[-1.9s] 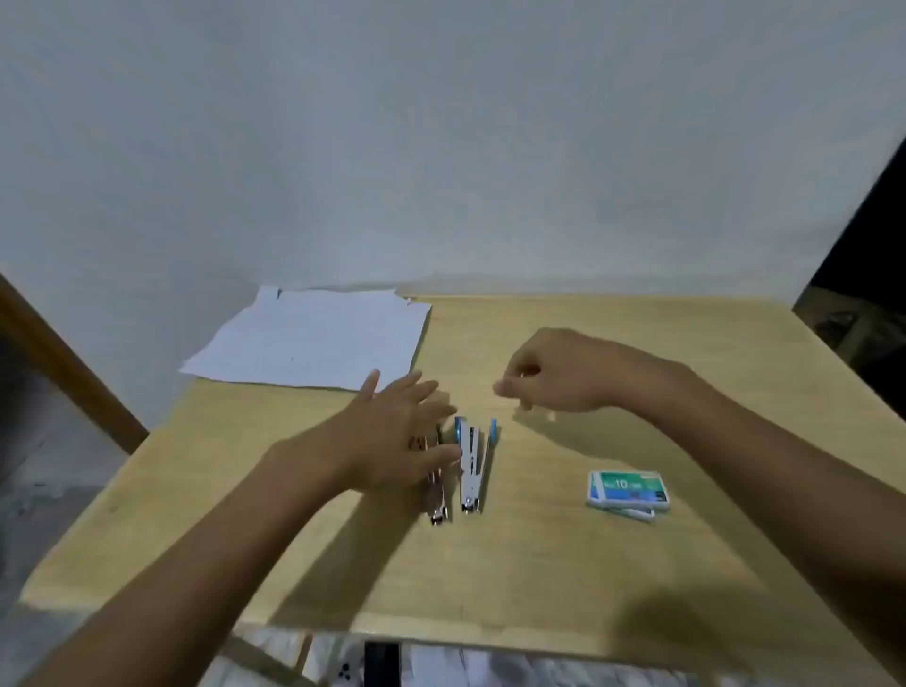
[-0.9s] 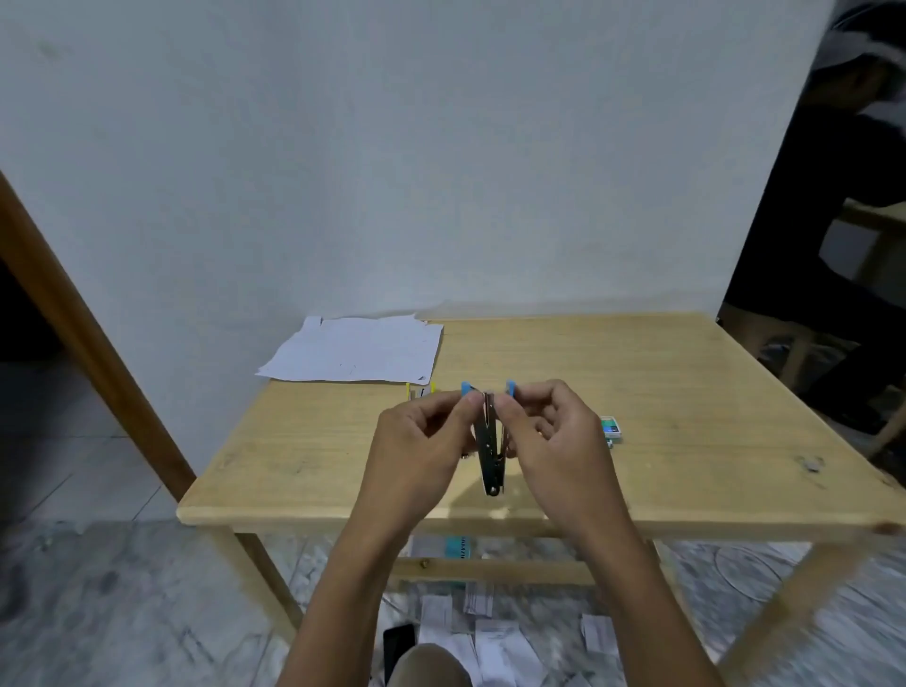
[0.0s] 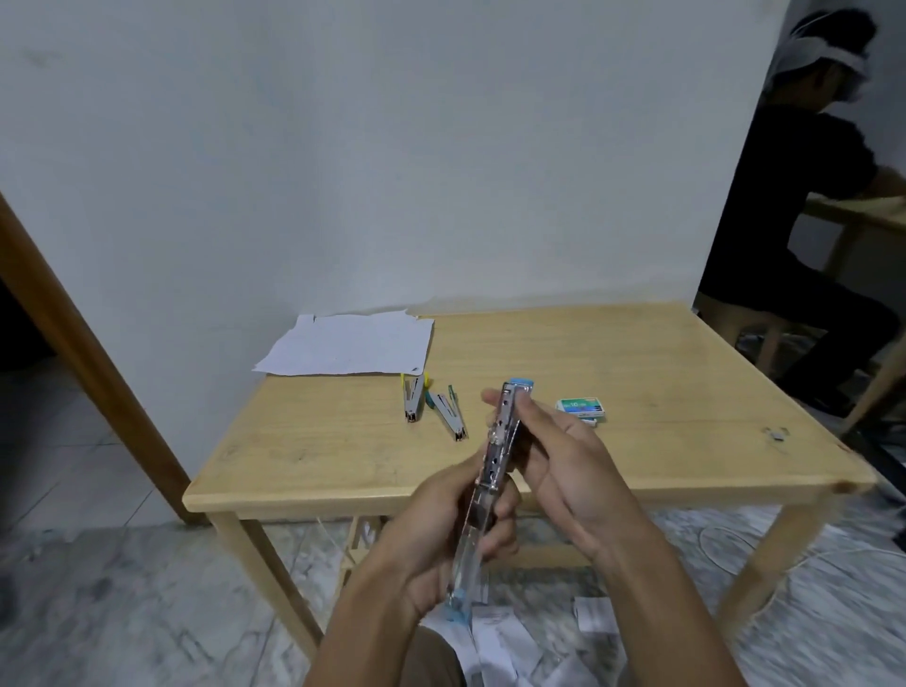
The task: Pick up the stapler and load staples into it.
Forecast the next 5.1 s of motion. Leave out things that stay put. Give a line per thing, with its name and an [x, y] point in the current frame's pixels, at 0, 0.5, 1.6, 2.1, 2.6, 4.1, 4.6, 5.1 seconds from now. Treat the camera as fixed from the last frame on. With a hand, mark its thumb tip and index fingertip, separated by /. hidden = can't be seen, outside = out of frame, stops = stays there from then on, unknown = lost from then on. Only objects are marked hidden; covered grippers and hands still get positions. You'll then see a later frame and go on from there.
blue-tipped metal stapler: [486, 489] [472, 500] [459, 494] [457, 491] [454, 497] [442, 471] [477, 435] [514, 424]
left hand: [495, 439]/[523, 485] [476, 440]/[496, 472] [455, 435]/[494, 434] [453, 429]/[479, 441] [450, 440]/[479, 449] [445, 431]/[459, 458] [476, 426]/[484, 461] [504, 416]/[489, 431]
right hand: [520, 393]/[481, 399] [484, 419]/[478, 397] [459, 432]/[457, 385] [461, 423]/[458, 388] [463, 445]/[443, 429] [506, 370]/[507, 390] [568, 398]/[577, 381] [586, 425]/[586, 404]

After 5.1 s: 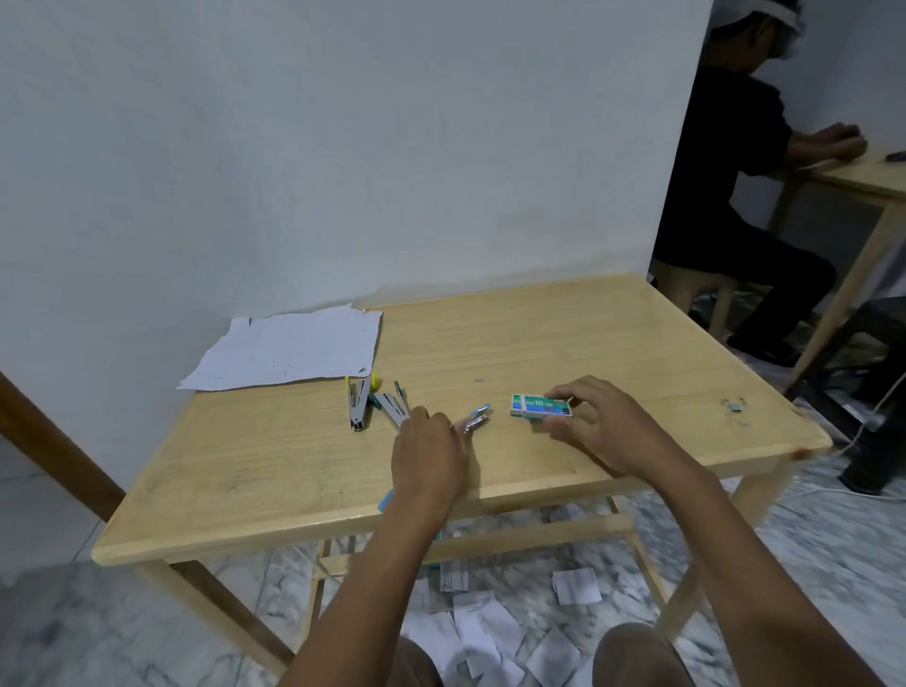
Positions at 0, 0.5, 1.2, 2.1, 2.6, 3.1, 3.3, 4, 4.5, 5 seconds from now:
blue-tipped metal stapler: [467, 425] [428, 451] [428, 451] [428, 451] [428, 451] [428, 451] [428, 451] [428, 451] [428, 451] [465, 407]
green and blue staple box: [542, 407] [555, 443] [566, 448] [553, 449] [549, 455] [561, 460] [560, 460] [551, 457] [570, 463] [570, 463]
strip of staples: hidden hidden hidden hidden hidden hidden hidden [545, 450] [543, 414] [511, 398]
left hand: [458, 414]/[445, 430] [542, 456]/[519, 419] [539, 453]/[527, 435] [535, 455]/[523, 438] [533, 453]/[523, 435] [533, 454]/[528, 430] [533, 453]/[527, 432] [536, 454]/[536, 438] [480, 401]/[465, 387] [458, 410]/[457, 418]
right hand: [544, 416]/[543, 393] [549, 454]/[571, 428] [561, 455]/[558, 431] [523, 444]/[529, 448] [530, 442]/[523, 441] [538, 446]/[530, 443] [543, 440]/[532, 442] [554, 455]/[544, 451] [540, 416]/[535, 409] [518, 395]/[509, 383]

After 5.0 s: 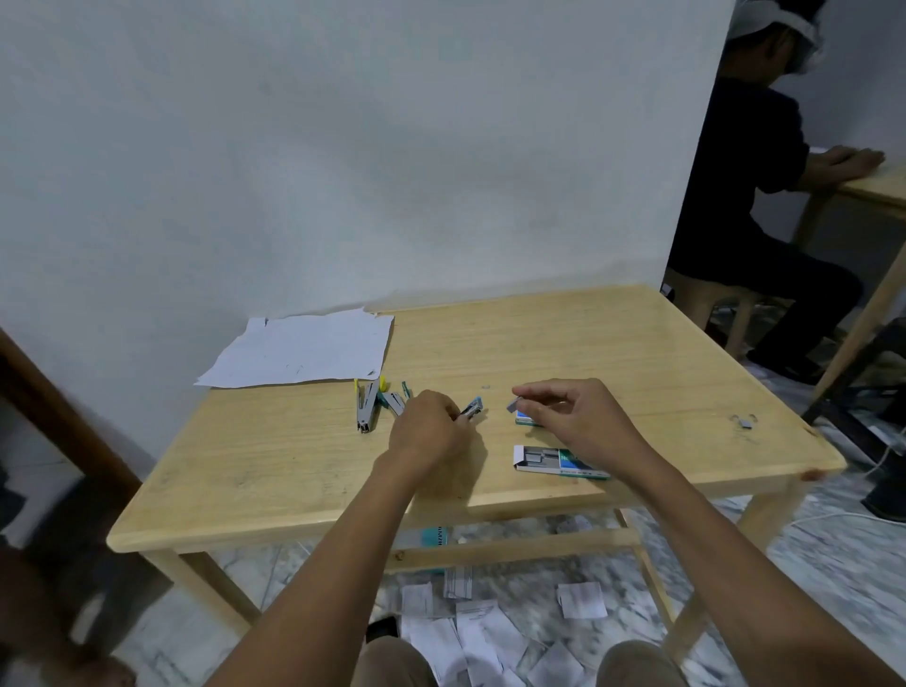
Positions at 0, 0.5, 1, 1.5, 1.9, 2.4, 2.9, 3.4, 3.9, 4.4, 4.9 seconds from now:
blue-tipped metal stapler: [469, 412] [419, 463] [422, 492] [423, 521] [432, 543] [433, 564] [433, 577] [434, 584] [435, 582] [430, 569] [405, 523]
strip of staples: [514, 405] [442, 400] [435, 425] [427, 452] [435, 474] hidden hidden hidden hidden hidden hidden
left hand: [462, 415]/[461, 423] [437, 421]/[460, 405] [438, 452]/[461, 430] [437, 470]/[466, 448] [442, 488]/[469, 472] [444, 501]/[466, 492] [438, 515]/[453, 504] [437, 524]/[448, 504] [436, 514]/[458, 517] [421, 483]/[451, 487] [377, 459]/[396, 453]
right hand: [520, 402]/[513, 390] [451, 396]/[440, 386] [437, 419]/[425, 408] [429, 449]/[427, 449] [437, 464]/[430, 464] [466, 503]/[431, 500] [464, 489]/[445, 480] [464, 499]/[438, 498] [441, 518]/[435, 513] [431, 496]/[431, 490] [433, 627]/[417, 544]

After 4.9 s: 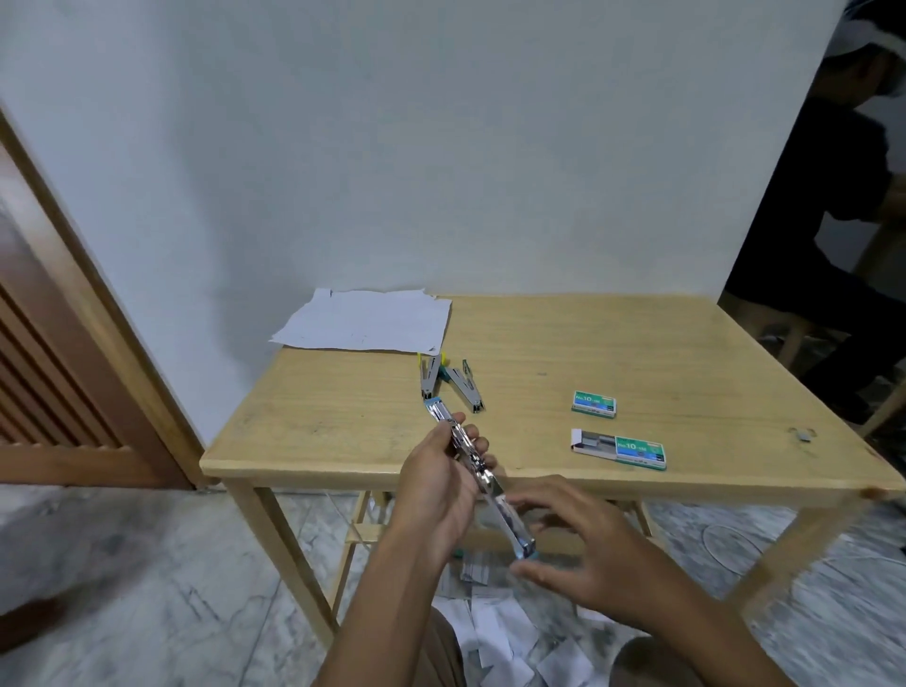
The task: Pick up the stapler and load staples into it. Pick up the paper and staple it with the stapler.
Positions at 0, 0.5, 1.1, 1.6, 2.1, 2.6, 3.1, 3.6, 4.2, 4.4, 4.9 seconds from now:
blue-tipped metal stapler: [481, 477] [495, 450] [500, 462] [482, 425] [470, 332] [482, 329] [498, 324] [508, 333] [506, 391] [488, 444] [497, 444]
white printed paper: [368, 322] [368, 322] [368, 322] [368, 322] [366, 324] [384, 293] [390, 330] [357, 277] [403, 360] [422, 376] [428, 386]
left hand: [450, 422]/[469, 418] [479, 429]/[509, 433] [521, 463]/[533, 459] [474, 418]/[482, 426] [321, 331]/[287, 360] [373, 294]/[373, 290] [402, 343]/[348, 335] [351, 270]/[343, 269] [421, 371]/[412, 352] [424, 377]/[414, 358] [436, 399]/[428, 374]
right hand: [505, 570]/[495, 496] [530, 414]/[517, 416] [506, 391]/[489, 447] [491, 381]/[473, 406] [457, 290]/[457, 320] [473, 291]/[471, 316] [485, 282]/[480, 314] [494, 286]/[489, 330] [475, 367]/[473, 384] [472, 408]/[453, 421] [494, 384]/[453, 396]

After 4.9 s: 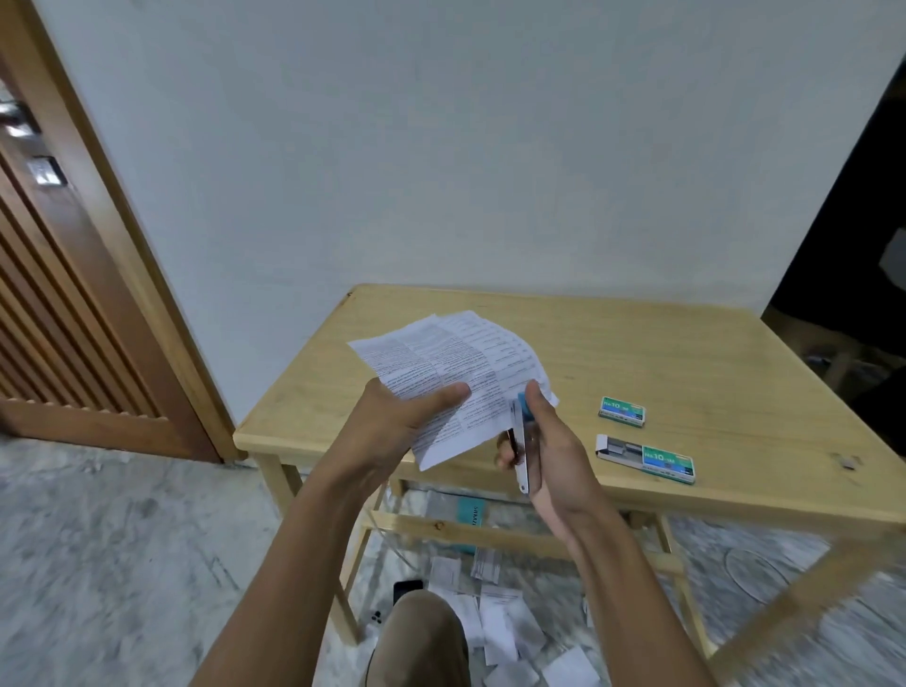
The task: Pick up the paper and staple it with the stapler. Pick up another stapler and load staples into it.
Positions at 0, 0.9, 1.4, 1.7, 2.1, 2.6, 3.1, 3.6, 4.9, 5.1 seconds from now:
blue-tipped metal stapler: [524, 442] [559, 413] [558, 343] [537, 328] [534, 313] [542, 325] stops
green-tipped metal stapler: [489, 382] [489, 382] [489, 382] [489, 382] [489, 382] [495, 375] [519, 432] [548, 494] [494, 508] [487, 497]
white printed paper: [457, 380] [432, 317] [399, 322] stops
left hand: [465, 393]/[458, 368] [420, 312]/[429, 299] [401, 342]/[361, 314] [408, 344]/[397, 344] [408, 343]/[396, 332] [454, 341]/[464, 360] [520, 388]/[523, 415] [527, 457]/[559, 511] [492, 434]/[517, 459] [483, 422]/[505, 442]
right hand: [524, 382]/[482, 391] [548, 366]/[536, 400] [541, 340]/[564, 358] [530, 324]/[549, 338] [527, 305]/[546, 315] [507, 356]/[513, 377] [517, 407]/[504, 395] [592, 414]/[561, 405] [517, 475]/[519, 474] [501, 494]/[505, 496]

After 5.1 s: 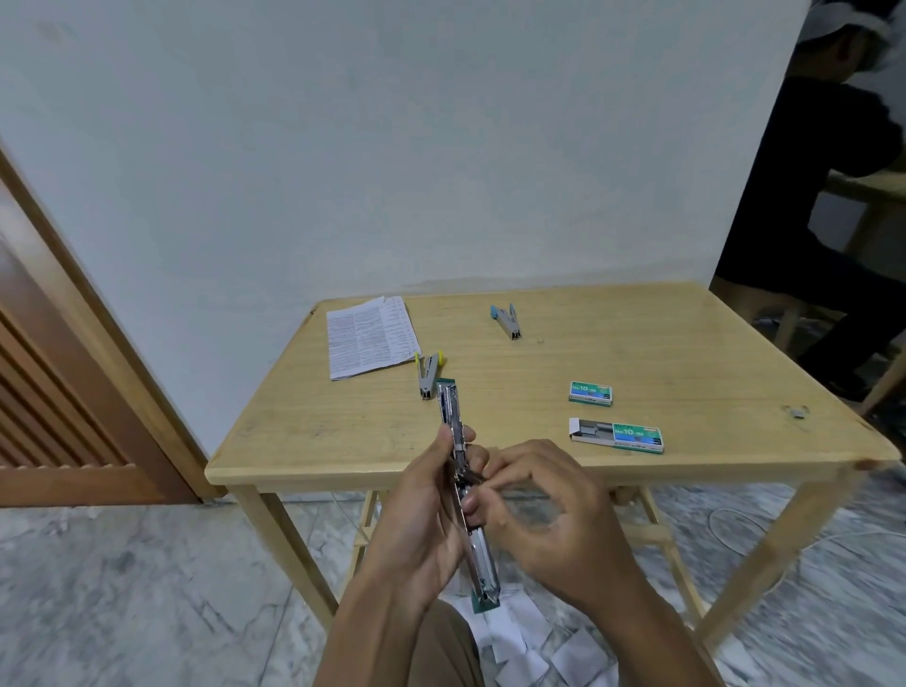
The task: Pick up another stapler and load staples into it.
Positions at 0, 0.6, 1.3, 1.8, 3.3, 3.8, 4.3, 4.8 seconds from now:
green-tipped metal stapler: [466, 493] [503, 437] [466, 470] [478, 441] [494, 463] [495, 461] [502, 476] [496, 483]
strip of staples: hidden hidden hidden hidden hidden [592, 415] [524, 423] [508, 430]
left hand: [454, 420]/[477, 437] [503, 431]/[503, 453] [459, 414]/[482, 425] [471, 390]/[493, 401] [491, 413]/[514, 424] [492, 412]/[516, 422] [512, 419]/[543, 417] [505, 423]/[529, 428]
right hand: [478, 487]/[482, 489] [501, 469]/[486, 457] [608, 376]/[582, 366] [571, 397]/[529, 389] [582, 414]/[580, 413] [595, 408]/[589, 411] [529, 410]/[520, 413] [511, 417]/[499, 419]

